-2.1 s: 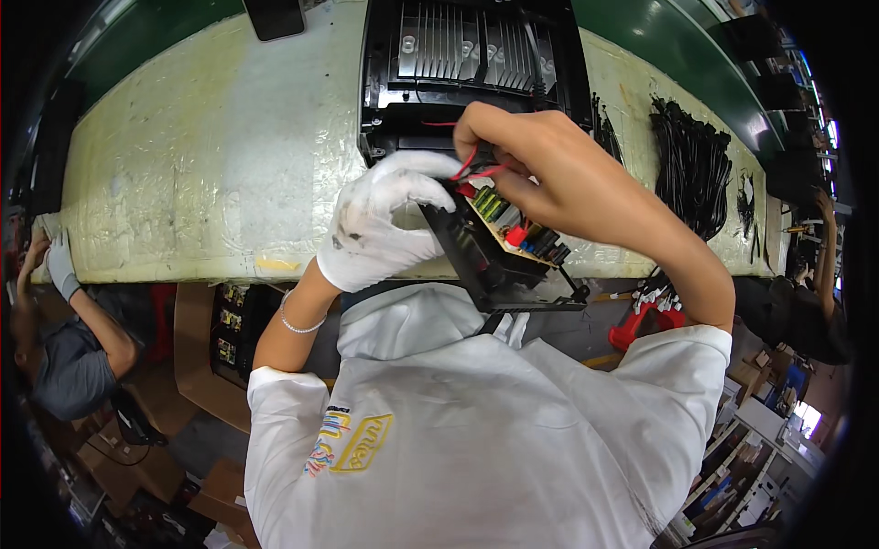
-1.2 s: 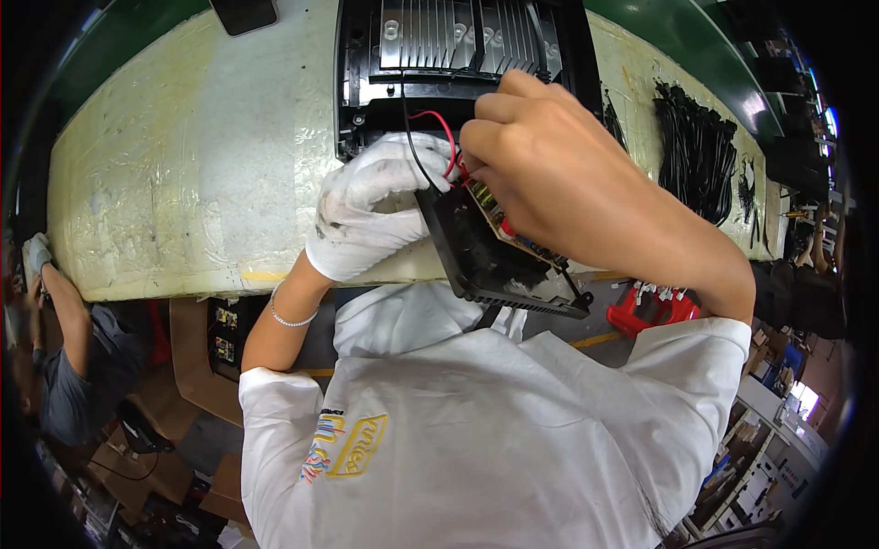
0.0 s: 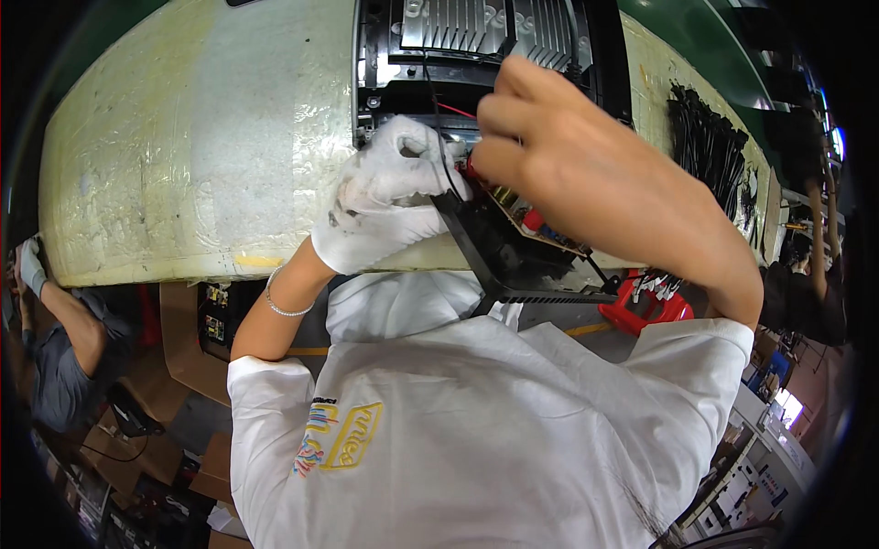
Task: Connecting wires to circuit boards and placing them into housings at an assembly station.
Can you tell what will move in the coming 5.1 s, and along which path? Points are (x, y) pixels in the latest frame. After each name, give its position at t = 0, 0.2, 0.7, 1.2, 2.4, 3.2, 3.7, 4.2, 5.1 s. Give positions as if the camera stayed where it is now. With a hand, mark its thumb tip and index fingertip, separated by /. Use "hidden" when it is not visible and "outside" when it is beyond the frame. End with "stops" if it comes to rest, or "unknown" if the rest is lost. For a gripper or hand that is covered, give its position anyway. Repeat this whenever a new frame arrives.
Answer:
black housing with metal fins: (488, 44) (488, 44) (488, 44) (488, 44) outside outside stops
black ribbed cover with circuit board: (519, 247) (517, 254) (525, 248) (588, 195) hidden hidden hidden hidden hidden
left hand: (457, 221)/(460, 192) (451, 208)/(452, 181) (444, 220)/(456, 200) (433, 131)/(383, 87) unknown
right hand: (523, 186)/(504, 166) (507, 194)/(479, 172) (518, 155)/(514, 132) (678, 192)/(711, 168) outside (506, 48)/(507, 25) (476, 24)/(480, 4) (473, 25)/(479, 6) (467, 26)/(474, 6)

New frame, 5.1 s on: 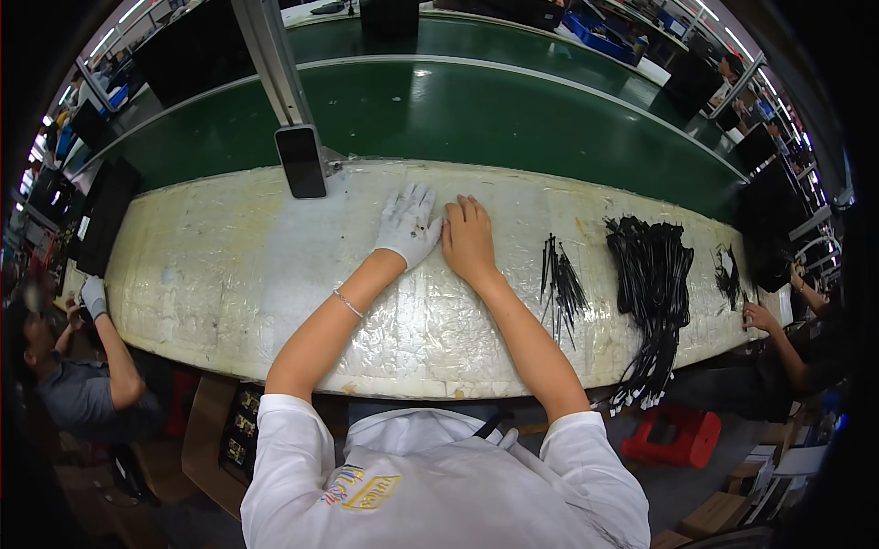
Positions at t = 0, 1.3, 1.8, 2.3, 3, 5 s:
black housing with metal fins: (104, 217) (104, 217) (191, 253) (278, 322) (448, 274) (452, 256)
black ribbed cover with circuit board: hidden (93, 261) (142, 233) (230, 299) (457, 236) (451, 374)
left hand: (438, 220)/(430, 191) (247, 287)/(197, 259) (159, 301)/(145, 291) (185, 407)/(171, 373) (402, 204)/(392, 198) (630, 220)/(634, 220)
right hand: (448, 223)/(451, 206) (451, 223)/(456, 200) (271, 277)/(266, 223) (347, 323)/(337, 313) (509, 331)/(507, 300) (629, 259)/(593, 239)

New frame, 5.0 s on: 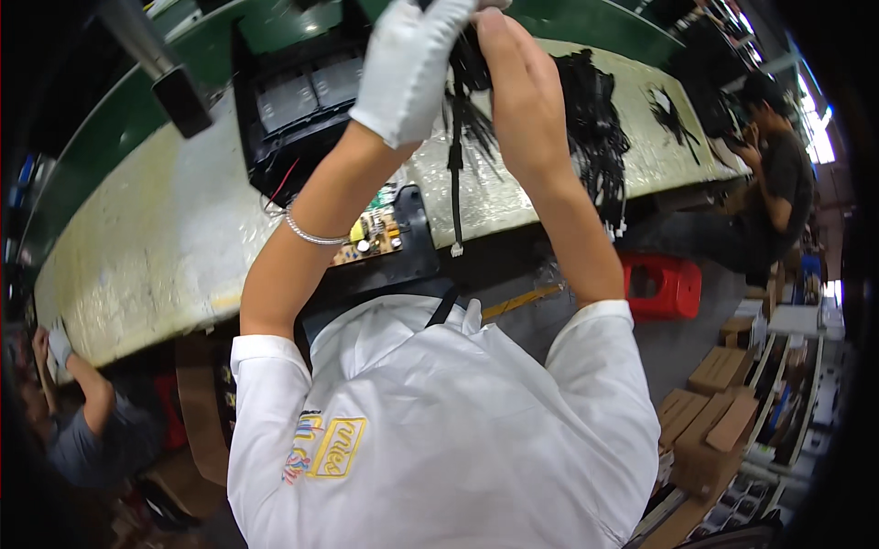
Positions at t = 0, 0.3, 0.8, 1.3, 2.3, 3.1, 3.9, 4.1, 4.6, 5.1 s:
black power cord with white connector: (456, 151) (349, 113) (363, 131) (364, 136) (367, 143) (347, 82) stops
left hand: outside outside outside outside/(316, 11) (385, 180)/(382, 173) (373, 176)/(374, 173) (370, 190)/(395, 166) (391, 178)/(405, 155) (399, 168)/(376, 155) (412, 160)/(383, 153)
right hand: (484, 24)/(447, 31) (411, 165)/(390, 167) (396, 196)/(398, 192) (401, 210)/(402, 203) (413, 174)/(414, 172) (392, 187)/(387, 174) (406, 175)/(407, 167) (415, 176)/(416, 172) (439, 164)/(444, 160) (430, 165)/(444, 158)

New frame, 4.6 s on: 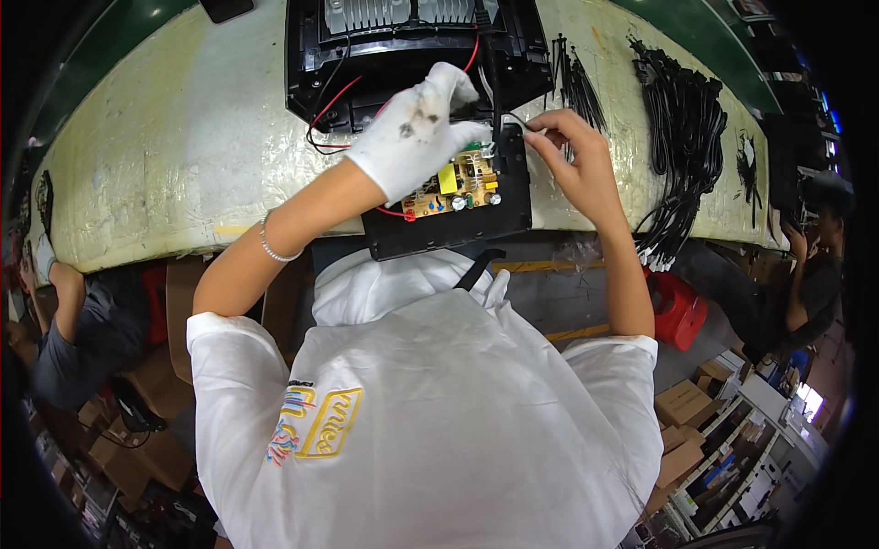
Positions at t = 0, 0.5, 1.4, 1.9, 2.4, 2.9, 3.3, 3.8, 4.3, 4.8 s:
black ribbed cover with circuit board: (448, 195) (448, 195) (443, 208) (468, 181) (461, 190) (456, 185) (466, 190) (462, 188) (476, 196) (489, 200)
left hand: (490, 126)/(464, 99) (507, 122)/(472, 98) (409, 245)/(382, 204) (404, 170)/(404, 145) (403, 167)/(404, 136) (411, 166)/(411, 139) (409, 166)/(403, 142) (399, 162)/(405, 137) (407, 173)/(416, 156) (401, 191)/(395, 171)
right hand: (533, 135)/(539, 131) (523, 132)/(542, 131) (415, 126)/(427, 96) (455, 100)/(417, 61) (451, 148)/(435, 137) (483, 140)/(442, 118) (481, 140)/(451, 126) (455, 134)/(436, 113) (471, 132)/(445, 114) (545, 252)/(597, 218)

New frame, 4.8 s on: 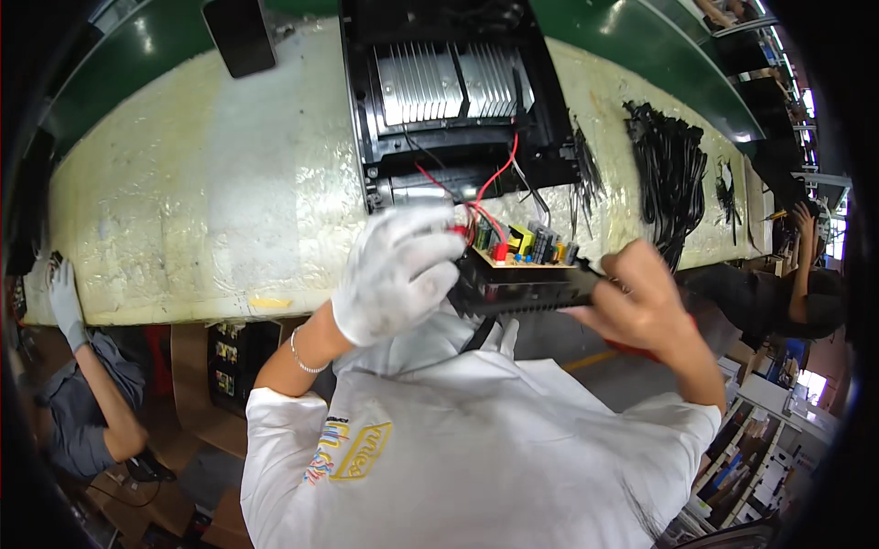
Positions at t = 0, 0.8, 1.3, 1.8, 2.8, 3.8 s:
black housing with metal fins: (456, 99) (454, 59) outside outside stops
black ribbed cover with circuit board: (522, 274) (506, 3) outside outside outside hidden
left hand: (447, 270)/(447, 256) (420, 84)/outside outside (402, 108)/(380, 71) (403, 86)/(395, 59) (402, 88)/(401, 59)
right hand: (568, 314)/(610, 284) (515, 183)/(511, 107) (542, 9)/outside (421, 111)/(416, 82) (413, 107)/(416, 76) unknown

